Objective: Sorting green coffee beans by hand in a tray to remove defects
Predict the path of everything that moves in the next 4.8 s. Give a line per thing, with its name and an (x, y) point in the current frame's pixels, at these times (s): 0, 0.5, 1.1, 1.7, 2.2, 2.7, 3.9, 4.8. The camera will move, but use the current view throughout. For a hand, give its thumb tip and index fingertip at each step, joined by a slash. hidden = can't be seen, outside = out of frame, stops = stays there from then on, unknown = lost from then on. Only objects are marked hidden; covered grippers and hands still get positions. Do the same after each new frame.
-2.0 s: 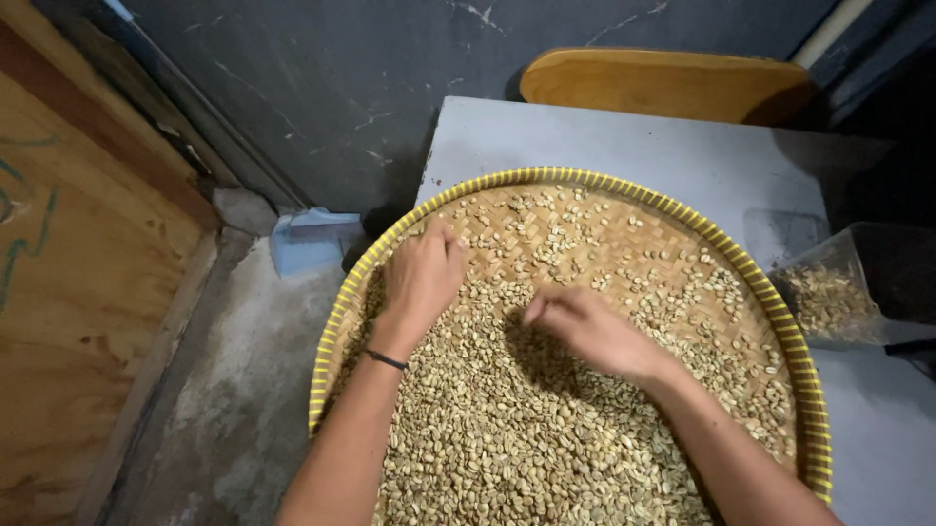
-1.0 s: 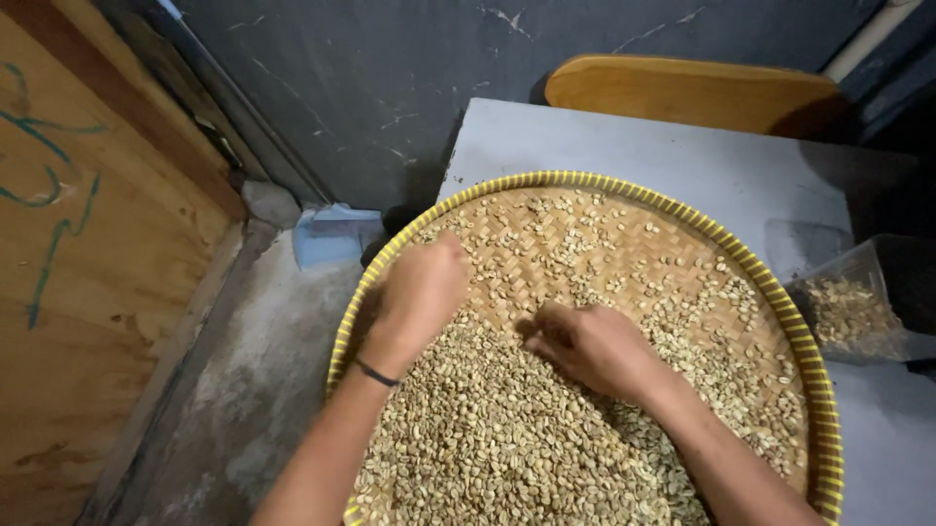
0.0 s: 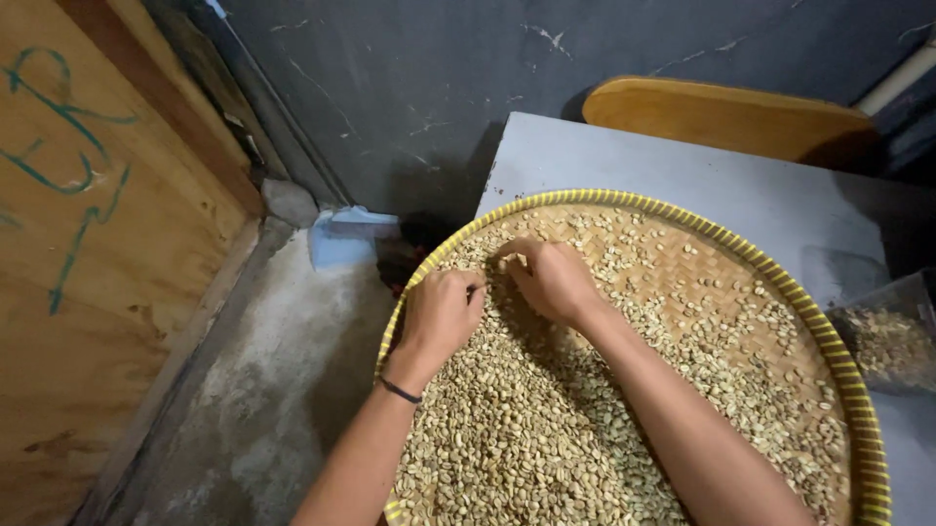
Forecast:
small handful of defective coffee beans: hidden hidden hidden hidden (646, 311) (627, 329) hidden hidden
left hand: (481, 295)/(487, 297) (473, 294)/(484, 284) (480, 286)/(489, 283) (481, 291)/(477, 284) (489, 295)/(475, 284) (589, 280)/(603, 304) (723, 410)/(701, 338) (562, 341)/(526, 285)
right hand: (504, 271)/(496, 259) (521, 282)/(512, 272) (509, 291)/(503, 282) (539, 288)/(539, 296) (637, 295)/(648, 294) (635, 304)/(607, 304) (785, 320)/(843, 370) (795, 348)/(785, 316)

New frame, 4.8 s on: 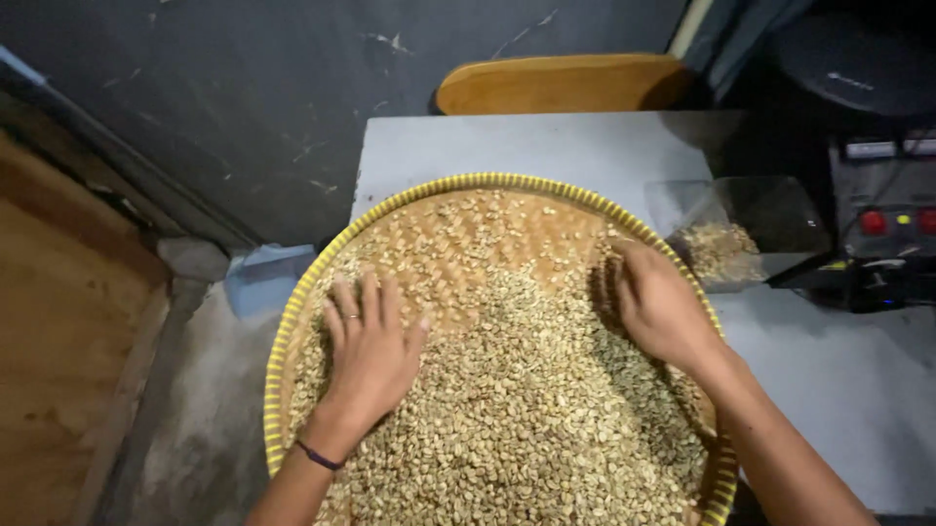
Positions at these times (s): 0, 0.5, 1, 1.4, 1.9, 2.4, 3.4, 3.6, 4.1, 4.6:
left hand: (428, 325)/(387, 282) (415, 331)/(382, 291) (408, 327)/(377, 286) (405, 330)/(373, 287) (401, 328)/(370, 290) (456, 325)/(464, 316) (447, 323)/(451, 318) (444, 324)/(447, 322) (432, 295)/(431, 298) (428, 310)/(437, 307)
right hand: (622, 275)/(613, 250) (464, 342)/(499, 287) (449, 435)/(441, 358) (495, 407)/(480, 360) (528, 304)/(514, 301) (501, 315)/(496, 307) (494, 303)/(497, 297) (479, 304)/(477, 301) (473, 321)/(467, 315) (495, 284)/(493, 282)

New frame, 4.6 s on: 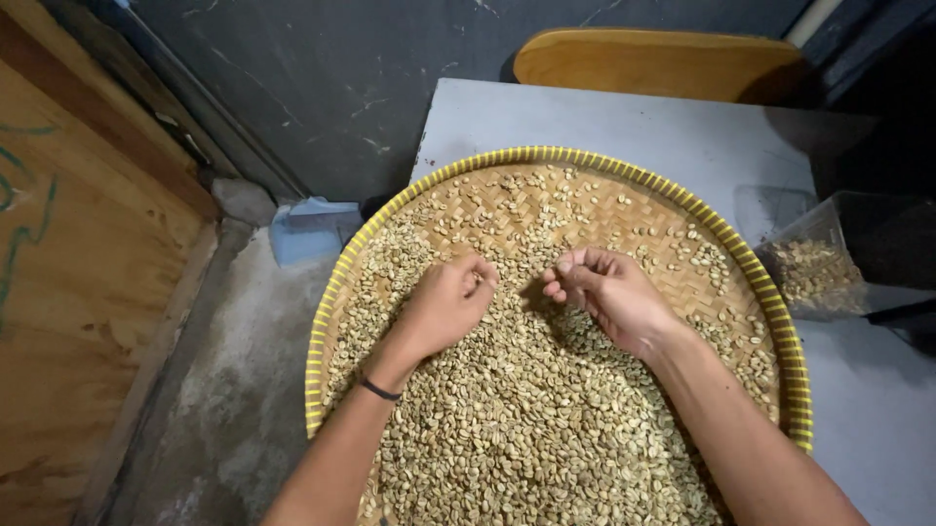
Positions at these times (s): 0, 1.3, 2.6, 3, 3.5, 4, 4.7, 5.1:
left hand: (487, 289)/(496, 287) (486, 285)/(499, 291) (520, 313)/(531, 310) (525, 312)/(522, 316) (511, 305)/(508, 307) (498, 270)/(504, 284) (483, 280)/(488, 273) (508, 310)/(518, 309)
right hand: (564, 272)/(561, 270) (548, 311)/(548, 310) (583, 280)/(572, 282) (577, 301)/(560, 310) (567, 331)/(552, 325) (543, 317)/(533, 320) (551, 314)/(552, 314) (569, 288)/(575, 286)

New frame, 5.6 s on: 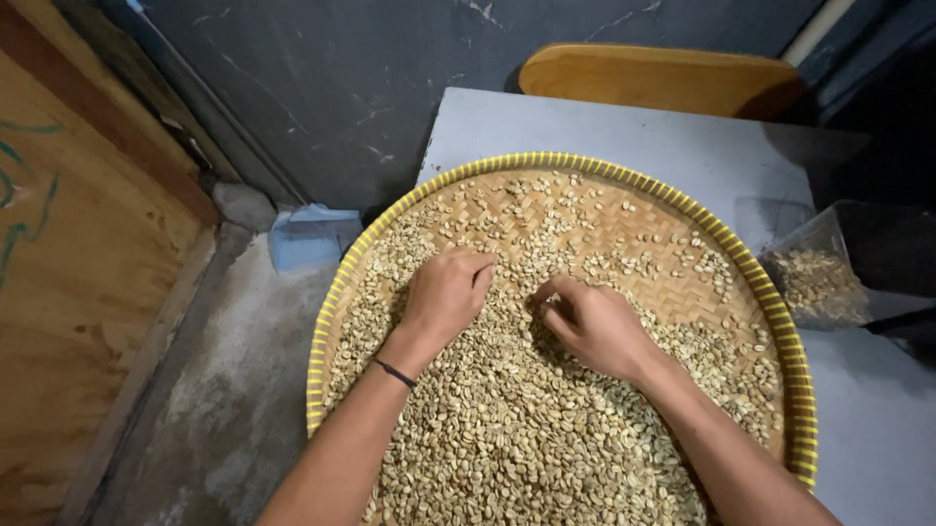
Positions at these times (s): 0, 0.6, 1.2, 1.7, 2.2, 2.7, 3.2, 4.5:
small handful of defective coffee beans: hidden hidden hidden (558, 290) (590, 312) hidden hidden hidden
left hand: (486, 276)/(494, 276) (499, 284)/(499, 289) (483, 261)/(489, 275) (512, 273)/(520, 277) (609, 266)/(600, 240) (605, 301)/(586, 258) (645, 368)/(626, 304) (612, 315)/(566, 252)
right hand: (546, 326)/(532, 312) (543, 282)/(535, 271) (510, 254)/(512, 254) (554, 273)/(544, 271) (603, 256)/(558, 279) (649, 302)/(685, 331) (892, 205)/(885, 238) (629, 264)/(625, 255)

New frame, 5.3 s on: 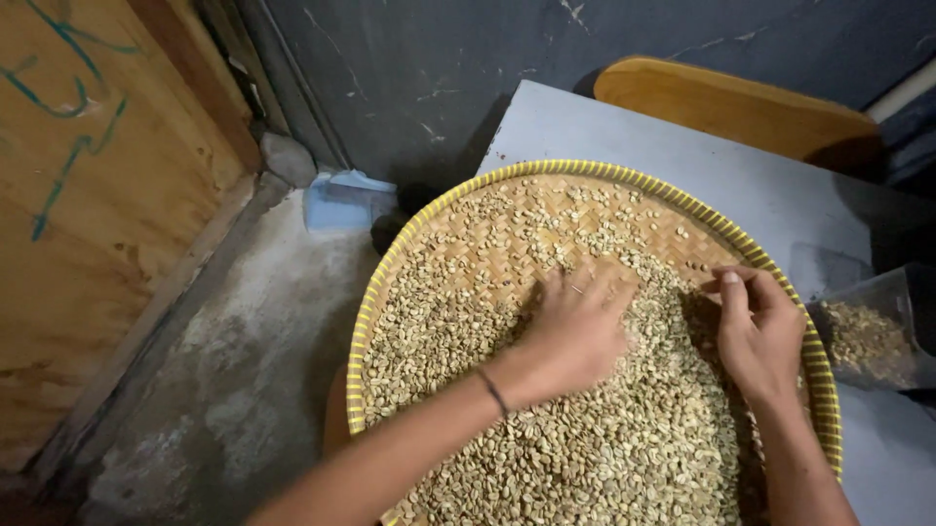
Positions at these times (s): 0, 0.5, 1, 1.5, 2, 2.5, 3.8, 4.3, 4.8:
left hand: (624, 334)/(637, 278) (512, 291)/(534, 281) (490, 279)/(505, 269) (512, 280)/(510, 278) (526, 262)/(521, 262) (550, 301)/(560, 301) (550, 317)/(543, 320) (570, 326)/(579, 327) (576, 330)/(578, 337)
right hand: (730, 273)/(712, 273) (622, 289)/(616, 276) (565, 302)/(558, 290) (588, 283)/(585, 286) (577, 298)/(567, 291) (602, 289)/(597, 289) (627, 313)/(621, 312) (635, 316)/(623, 306) (626, 312)/(610, 306)

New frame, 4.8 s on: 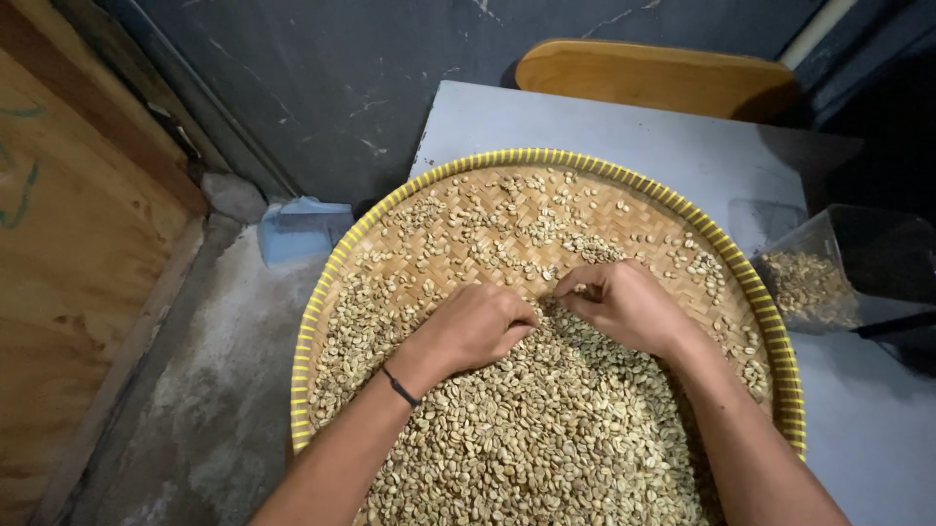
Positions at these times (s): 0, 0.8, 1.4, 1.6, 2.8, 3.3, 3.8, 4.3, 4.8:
left hand: (522, 332)/(527, 339) (498, 261)/(505, 263) (483, 265)/(484, 281) (468, 298)/(485, 300) (464, 347)/(458, 345) (448, 257)/(444, 283) (454, 328)/(458, 323) (446, 289)/(451, 301) (450, 255)/(454, 258)
right hand: (568, 306)/(553, 301) (569, 293)/(567, 297) (521, 338)/(516, 331) (530, 337)/(527, 333) (502, 334)/(506, 320) (504, 334)/(512, 322) (518, 296)/(521, 296) (487, 334)/(473, 326) (478, 338)/(477, 328)

